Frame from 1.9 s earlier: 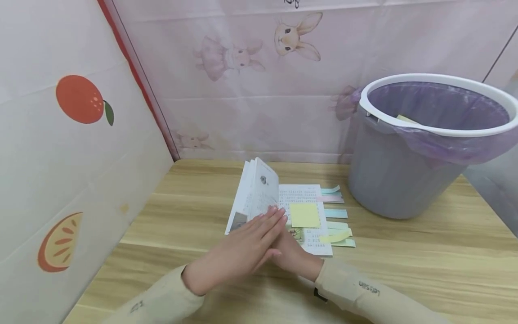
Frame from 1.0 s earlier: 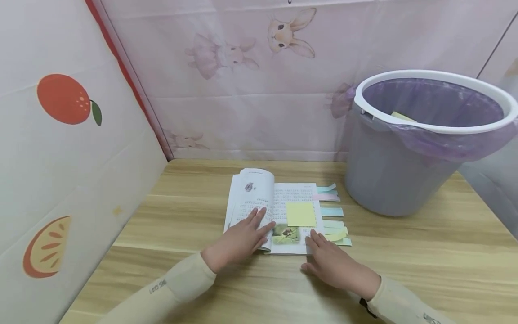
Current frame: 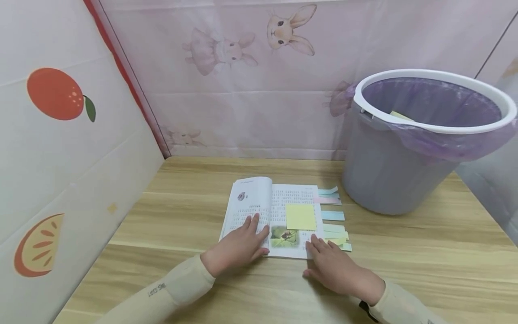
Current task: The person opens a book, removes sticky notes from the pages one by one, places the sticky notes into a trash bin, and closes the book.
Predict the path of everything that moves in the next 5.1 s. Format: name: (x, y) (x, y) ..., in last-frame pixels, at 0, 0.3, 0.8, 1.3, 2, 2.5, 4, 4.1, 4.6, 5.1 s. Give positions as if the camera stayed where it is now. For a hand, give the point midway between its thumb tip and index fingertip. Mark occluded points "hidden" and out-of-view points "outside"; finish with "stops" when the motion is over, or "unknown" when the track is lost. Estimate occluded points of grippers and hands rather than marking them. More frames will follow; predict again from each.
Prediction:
yellow square sticky note: (300, 217) (300, 217) (299, 213) (299, 212) (298, 211) (294, 209) (324, 188) (324, 181) (411, 99) hidden
right hand: (301, 258) (302, 255) (295, 232) (291, 229) (298, 223) (299, 216) (328, 192) (332, 181) (431, 100) (429, 111)

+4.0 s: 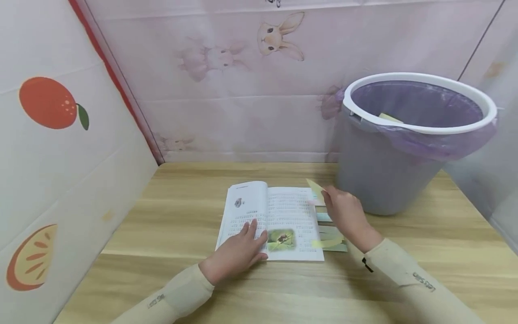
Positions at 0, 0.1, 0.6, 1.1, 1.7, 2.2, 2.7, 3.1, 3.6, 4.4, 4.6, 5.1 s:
yellow square sticky note: (316, 190) (315, 183) (395, 102) hidden hidden hidden hidden hidden hidden hidden hidden hidden
yellow sticky strip: (327, 242) (327, 242) (327, 242) (327, 242) (327, 242) (318, 242) (318, 242) (317, 241) (343, 200) (407, 100) (413, 115) hidden
right hand: (320, 194) (325, 182) (415, 103) (414, 113) (321, 213) (324, 241) (320, 240) (318, 238) (319, 224) (414, 100) (418, 101) (363, 140)

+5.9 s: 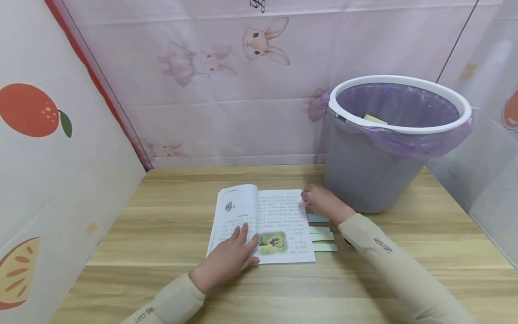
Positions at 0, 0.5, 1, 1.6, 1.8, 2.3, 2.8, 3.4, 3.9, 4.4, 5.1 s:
pink sticky strip: (303, 203) (303, 203) (305, 202) (316, 153) (363, 111) (398, 104) hidden hidden hidden hidden hidden
right hand: (301, 204) (301, 202) (301, 198) (320, 153) (367, 111) (405, 104) unknown

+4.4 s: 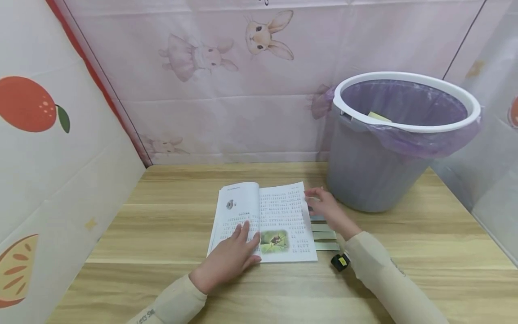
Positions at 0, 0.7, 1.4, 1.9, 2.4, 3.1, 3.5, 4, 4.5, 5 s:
left hand: (256, 246) (256, 246) (250, 242) (239, 268) (253, 256) (244, 238) (250, 239) (253, 239) (251, 240) (261, 246)
right hand: (301, 195) (309, 221) (275, 234) (249, 225) (234, 238) (256, 253) (260, 259) (264, 241) (286, 221) (286, 219)

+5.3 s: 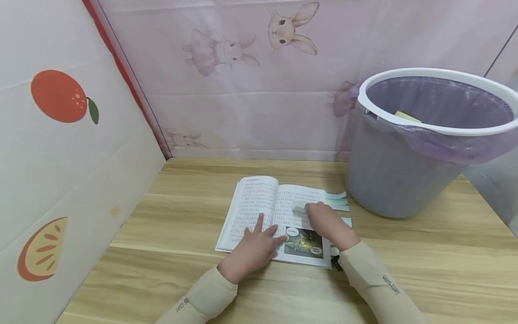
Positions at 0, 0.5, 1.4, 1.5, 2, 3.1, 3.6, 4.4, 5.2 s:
gray-green square sticky note: (300, 211) (304, 201) (315, 191) (318, 190) (336, 165) hidden hidden hidden hidden
pale green sticky strip: (335, 230) (335, 230) (335, 230) (335, 230) (335, 230) (335, 230) (334, 232) (329, 230) (329, 211)
right hand: (306, 216) (313, 207) (323, 196) (325, 192) (345, 166) (422, 120) (334, 231) (325, 231) (331, 210)

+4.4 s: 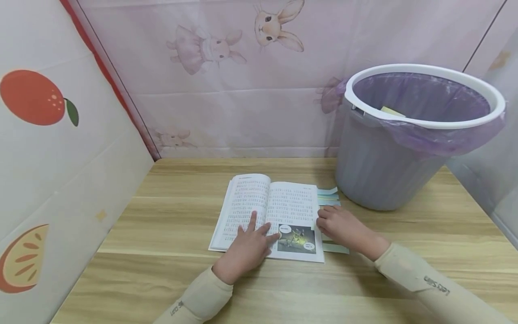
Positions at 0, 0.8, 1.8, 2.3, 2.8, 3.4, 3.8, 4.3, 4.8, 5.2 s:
pale green sticky strip: (320, 226) (319, 207) (416, 109) hidden hidden hidden hidden hidden hidden hidden
right hand: (317, 227) (322, 206) (429, 95) (329, 175) (311, 188) (314, 187) (315, 184) (302, 226) (295, 230) (292, 227)

